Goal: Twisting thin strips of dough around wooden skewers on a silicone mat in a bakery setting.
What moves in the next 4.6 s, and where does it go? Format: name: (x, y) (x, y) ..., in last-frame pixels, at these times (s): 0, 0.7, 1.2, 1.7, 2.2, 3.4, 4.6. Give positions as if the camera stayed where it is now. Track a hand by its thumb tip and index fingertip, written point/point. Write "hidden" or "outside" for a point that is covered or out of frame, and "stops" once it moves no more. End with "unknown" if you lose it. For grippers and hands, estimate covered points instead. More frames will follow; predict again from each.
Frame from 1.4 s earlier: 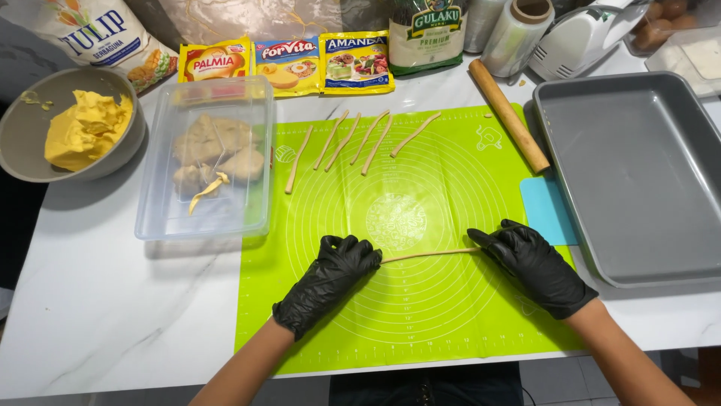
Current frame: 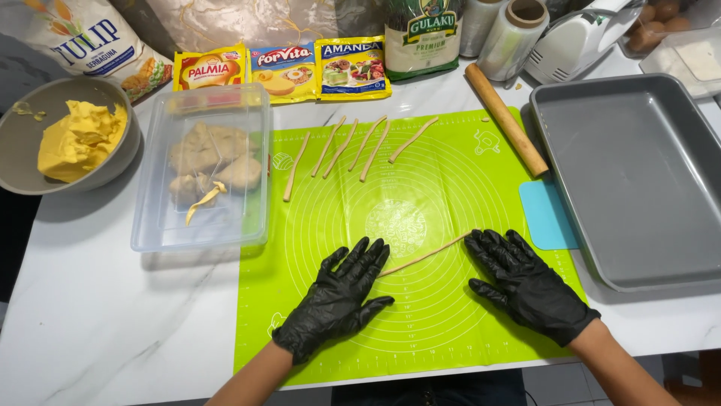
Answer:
thin dough strip: (426, 257) (417, 259) (431, 259) (439, 252) (431, 258) (439, 191) (435, 166)
left hand: (390, 301)/(387, 250) (418, 360)/(420, 302) (435, 350)/(445, 302) (412, 336)/(421, 290) (432, 357)/(445, 306) (416, 193)/(428, 165) (427, 190)/(410, 100)
right hand: (474, 288)/(467, 241) (428, 230)/(420, 188) (433, 219)/(420, 182) (473, 262)/(461, 225) (439, 233)/(424, 198) (461, 173)/(442, 127) (453, 162)/(433, 126)

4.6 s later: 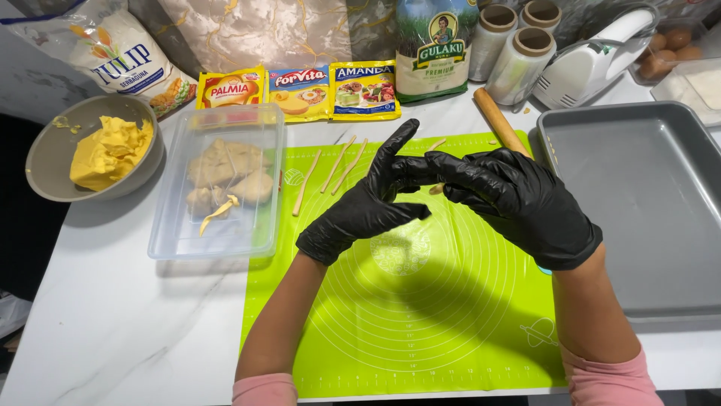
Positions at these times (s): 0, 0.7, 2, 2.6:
thin dough strip: (437, 189) (451, 189) (449, 183) (462, 192)
left hand: (430, 212)/(415, 126) (438, 202)/(443, 150) (426, 194)/(435, 175) (444, 197)/(457, 188)
right hand: (454, 187)/(435, 152) (477, 188)/(461, 159) (488, 194)/(476, 161) (495, 192)/(474, 161)

